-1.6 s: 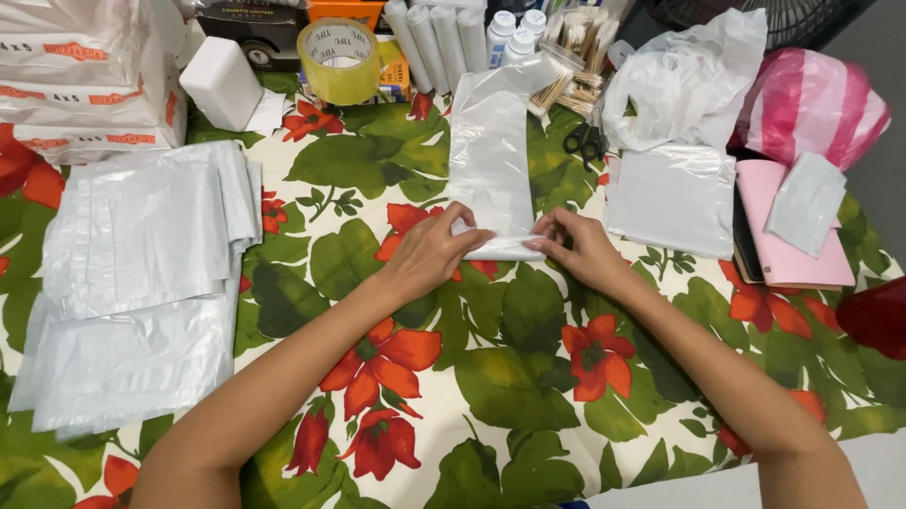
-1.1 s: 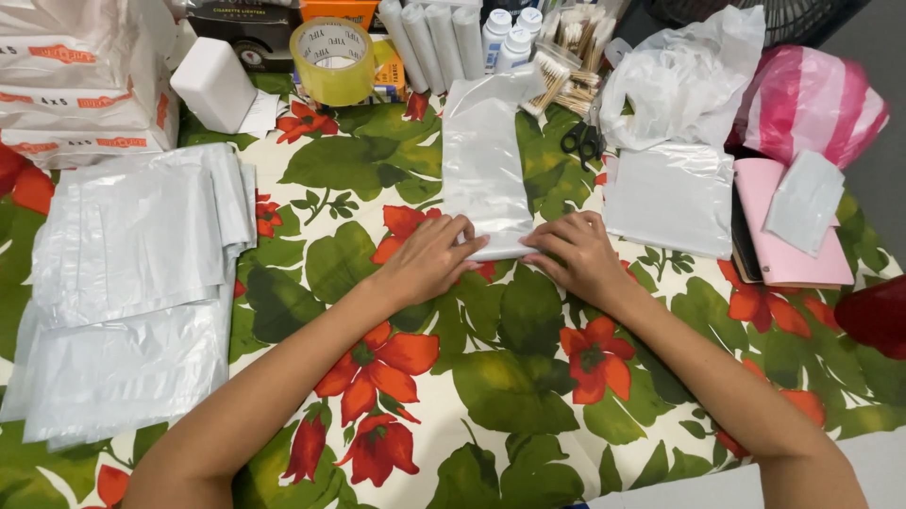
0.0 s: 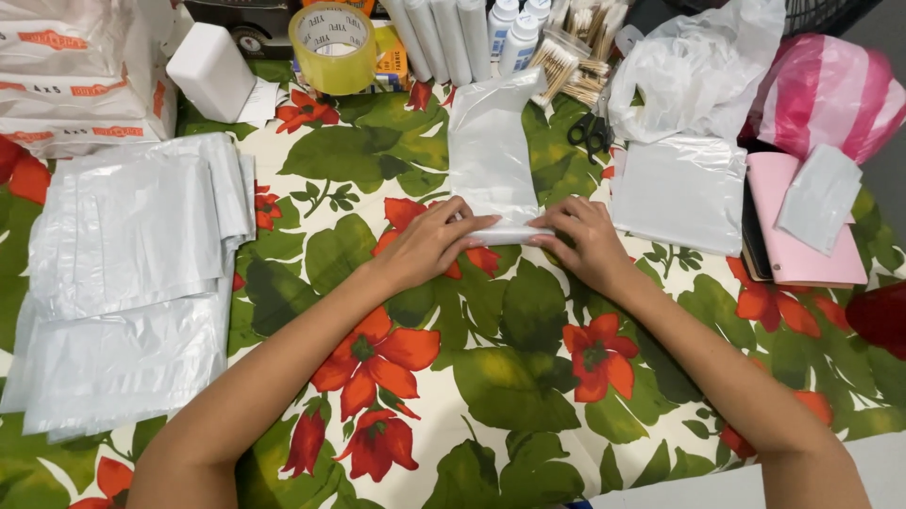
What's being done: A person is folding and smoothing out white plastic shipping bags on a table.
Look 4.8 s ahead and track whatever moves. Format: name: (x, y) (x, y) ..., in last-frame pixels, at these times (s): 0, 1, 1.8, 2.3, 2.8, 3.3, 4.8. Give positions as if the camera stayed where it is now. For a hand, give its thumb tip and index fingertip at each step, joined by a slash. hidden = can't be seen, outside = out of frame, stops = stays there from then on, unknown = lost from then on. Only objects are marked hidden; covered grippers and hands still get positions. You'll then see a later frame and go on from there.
left hand: (476, 239)/(493, 221) (522, 270)/(496, 215) (469, 256)/(481, 201) (453, 233)/(478, 212) (485, 265)/(487, 231) (482, 245)/(483, 232) (479, 257)/(493, 223)
right hand: (530, 239)/(534, 226) (544, 272)/(556, 212) (530, 250)/(526, 239) (533, 250)/(530, 240) (537, 247)/(531, 241) (542, 240)/(542, 229) (525, 248)/(531, 227)

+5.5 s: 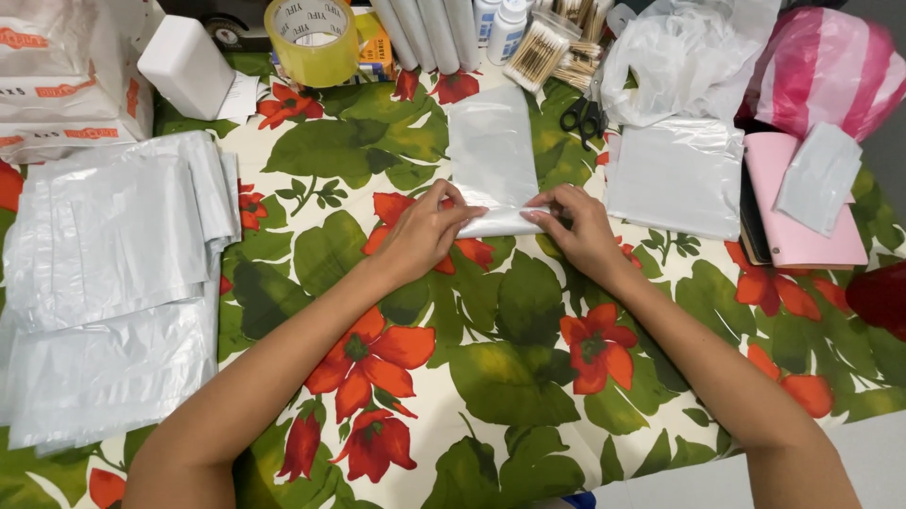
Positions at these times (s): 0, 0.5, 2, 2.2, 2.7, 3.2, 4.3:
white plastic bag: (494, 165) (500, 165) (487, 167) (483, 165) (478, 168) stops
left hand: (463, 220)/(480, 216) (444, 218)/(480, 193) (478, 254)/(486, 222) (474, 251)/(484, 223) (472, 235)/(485, 213) (468, 242)/(479, 215) (465, 237)/(471, 210)
right hand: (525, 215)/(529, 206) (531, 219)/(533, 208) (527, 238)/(530, 200) (524, 241)/(521, 229) (527, 226)/(531, 209) (524, 233)/(524, 212) (514, 250)/(527, 189)

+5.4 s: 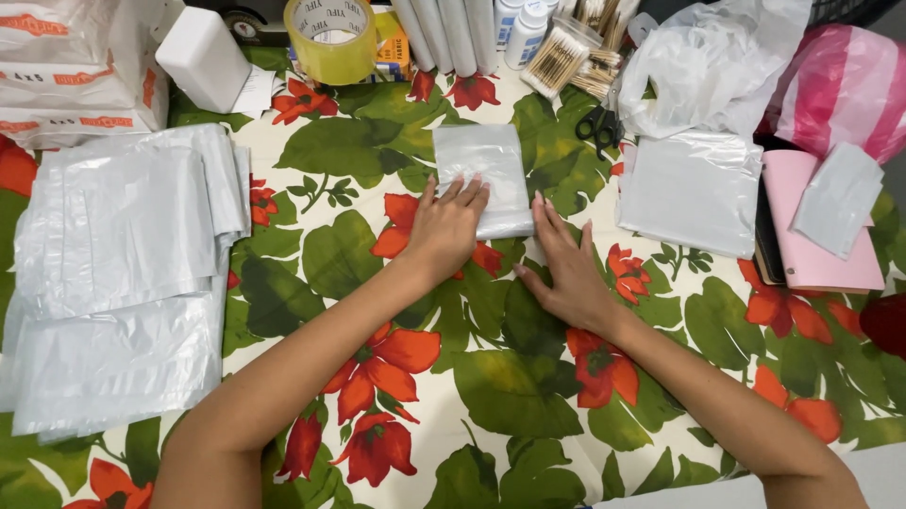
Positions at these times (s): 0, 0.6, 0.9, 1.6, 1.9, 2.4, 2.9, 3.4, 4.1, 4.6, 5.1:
white plastic bag: (483, 181) (480, 182) (483, 182) (492, 188) (488, 193) (486, 198) (492, 199) (491, 197) (497, 207) (500, 211) (492, 212)
left hand: (462, 216)/(488, 190) (464, 255)/(477, 226) (466, 236)/(475, 221) (470, 209)/(476, 202) (471, 227)/(471, 223) (474, 246)/(484, 221) (467, 222)/(471, 218) (463, 236)/(477, 219) (475, 247)/(488, 221) (467, 226)/(474, 214) (465, 238)/(472, 212)
right hand: (514, 268)/(534, 199) (507, 268)/(509, 212) (524, 232)/(523, 219) (526, 215)/(533, 198) (528, 216)/(533, 204) (522, 237)/(524, 224) (528, 217)/(531, 210) (523, 228)/(529, 219) (529, 211)/(537, 202) (526, 223)/(528, 210) (514, 226)/(524, 209)

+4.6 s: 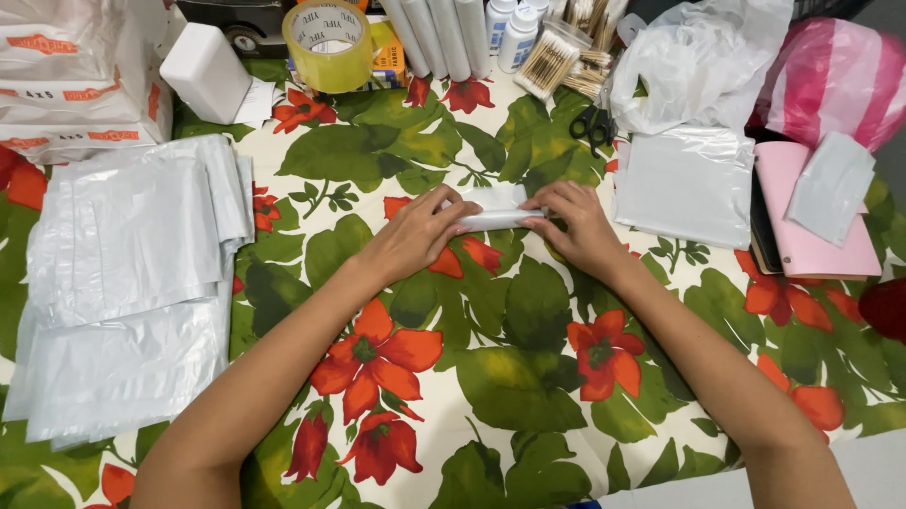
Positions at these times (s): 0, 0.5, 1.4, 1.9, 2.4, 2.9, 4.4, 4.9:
left hand: (464, 226)/(471, 214) (464, 238)/(469, 213) (468, 242)/(473, 209) (468, 231)/(468, 206) (473, 228)/(476, 201) (476, 223)/(476, 188) (512, 240)/(512, 239) (505, 216)/(522, 228)
right hand: (522, 221)/(524, 208) (511, 224)/(520, 208) (514, 206)/(513, 186) (489, 226)/(483, 202) (506, 226)/(499, 200) (502, 229)/(499, 198) (507, 205)/(521, 177) (473, 285)/(535, 139)

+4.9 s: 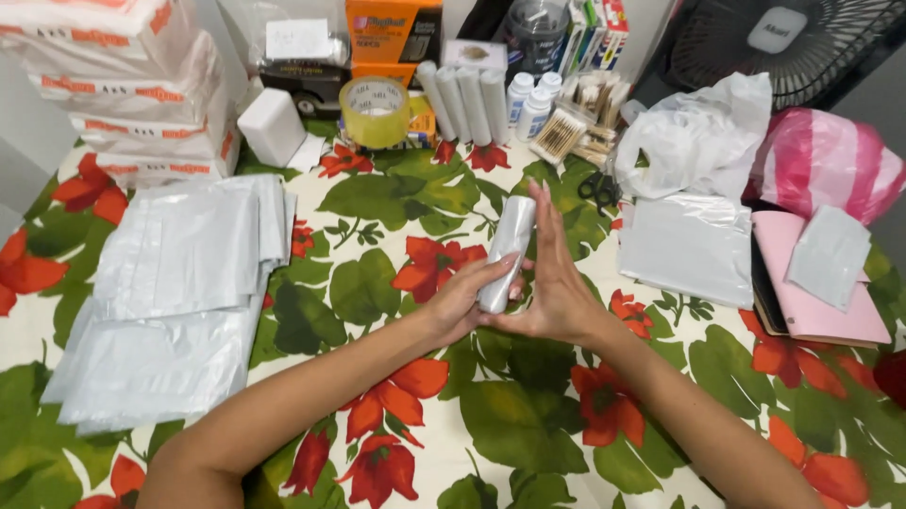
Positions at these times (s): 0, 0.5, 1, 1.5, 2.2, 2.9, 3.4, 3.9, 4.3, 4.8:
left hand: (512, 258)/(528, 272) (491, 241)/(491, 276) (482, 246)/(491, 273) (510, 262)/(507, 253) (512, 259)/(522, 261) (497, 241)/(508, 240) (496, 237)/(509, 241) (524, 276)/(524, 246) (513, 265)/(518, 239) (506, 260)/(517, 246)
right hand: (481, 319)/(538, 189) (496, 321)/(546, 196) (494, 316)/(536, 191) (499, 316)/(518, 195) (478, 323)/(527, 192) (494, 315)/(513, 200) (493, 316)/(511, 211) (510, 311)/(505, 208) (495, 288)/(553, 170) (547, 221)/(541, 193)

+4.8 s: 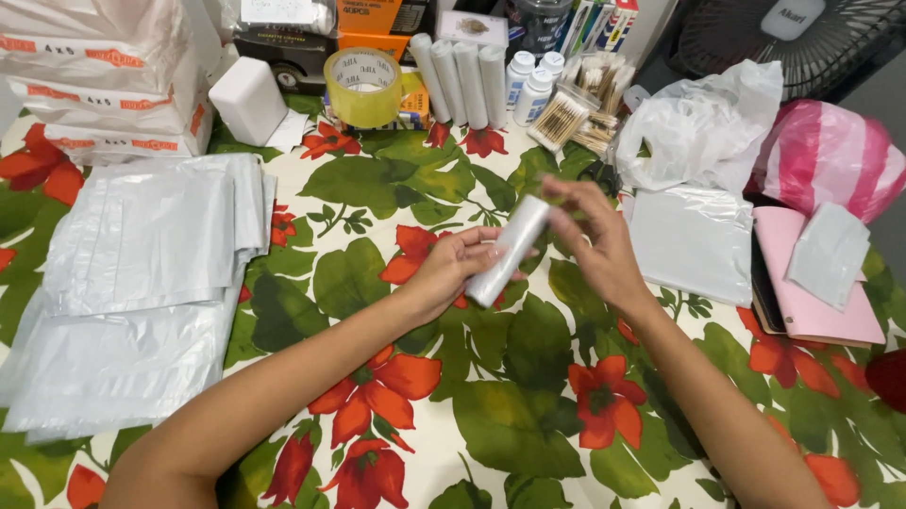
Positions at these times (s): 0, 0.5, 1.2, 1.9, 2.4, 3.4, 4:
white plastic bag: (508, 250) (503, 245) (504, 254) (498, 253) (503, 252) (480, 258) (463, 257)
roll of yellowish packing tape: (362, 86) (362, 86) (362, 86) (362, 86) (362, 86) (362, 86) (389, 71)
left hand: (503, 252)/(515, 237) (507, 247)/(513, 230) (494, 266)/(504, 243) (487, 251)/(490, 236) (475, 250)/(480, 248) (483, 316)/(488, 300) (486, 324)/(490, 311)
right hand: (549, 213)/(543, 181) (473, 311)/(526, 183) (517, 255)/(514, 227) (514, 250)/(511, 236) (510, 243)/(510, 233) (374, 127)/(366, 99) (361, 123)/(358, 109)

